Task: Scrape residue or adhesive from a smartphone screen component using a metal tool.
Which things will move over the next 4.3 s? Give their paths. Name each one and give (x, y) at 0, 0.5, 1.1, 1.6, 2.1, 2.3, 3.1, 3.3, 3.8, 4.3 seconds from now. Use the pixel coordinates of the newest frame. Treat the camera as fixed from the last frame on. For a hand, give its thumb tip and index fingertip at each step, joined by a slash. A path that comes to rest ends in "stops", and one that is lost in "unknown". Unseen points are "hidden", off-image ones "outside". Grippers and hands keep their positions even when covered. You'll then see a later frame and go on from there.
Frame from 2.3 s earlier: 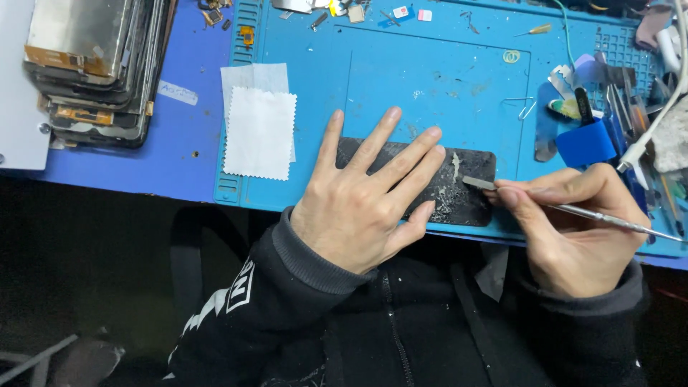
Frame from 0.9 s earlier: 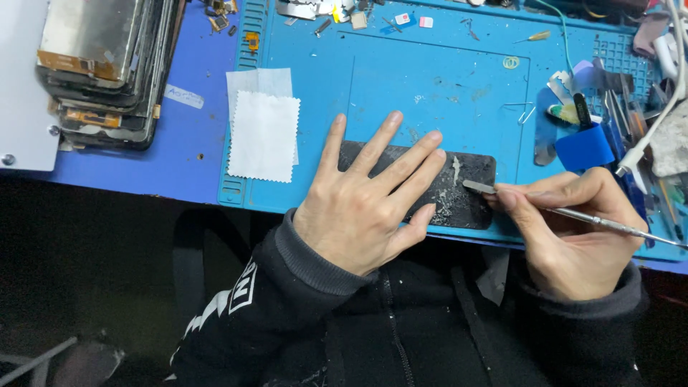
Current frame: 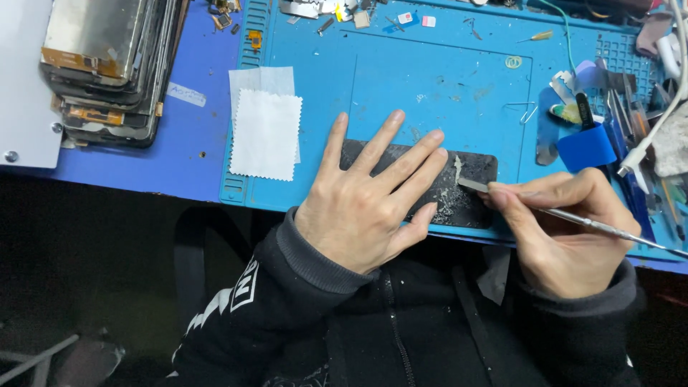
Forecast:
metal scraper tool: (563, 215) (581, 219) (582, 220) (567, 216) (582, 218) (576, 217) (588, 217) (587, 212) (571, 211) (568, 196)
right hand: (501, 188)/(538, 202) (505, 193)/(531, 206) (502, 195)/(528, 207) (493, 190)/(515, 198) (505, 192)/(529, 203) (500, 187)/(523, 198) (505, 187)/(532, 199) (507, 188)/(530, 199) (497, 188)/(517, 187) (507, 190)/(535, 183)

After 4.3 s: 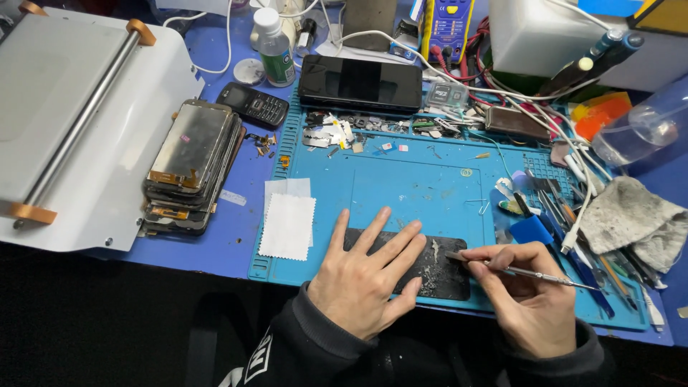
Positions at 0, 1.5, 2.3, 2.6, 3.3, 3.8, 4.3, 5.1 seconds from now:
metal scraper tool: (523, 272) (541, 284) (544, 270) (530, 275) (526, 279) (537, 281) (531, 280) (535, 284)
right hand: (478, 269)/(497, 262) (481, 267)/(499, 275) (492, 259)/(513, 254) (489, 262)/(519, 268) (477, 264)/(507, 270) (477, 266)/(503, 275) (471, 273)/(488, 276) (475, 271)/(498, 277)

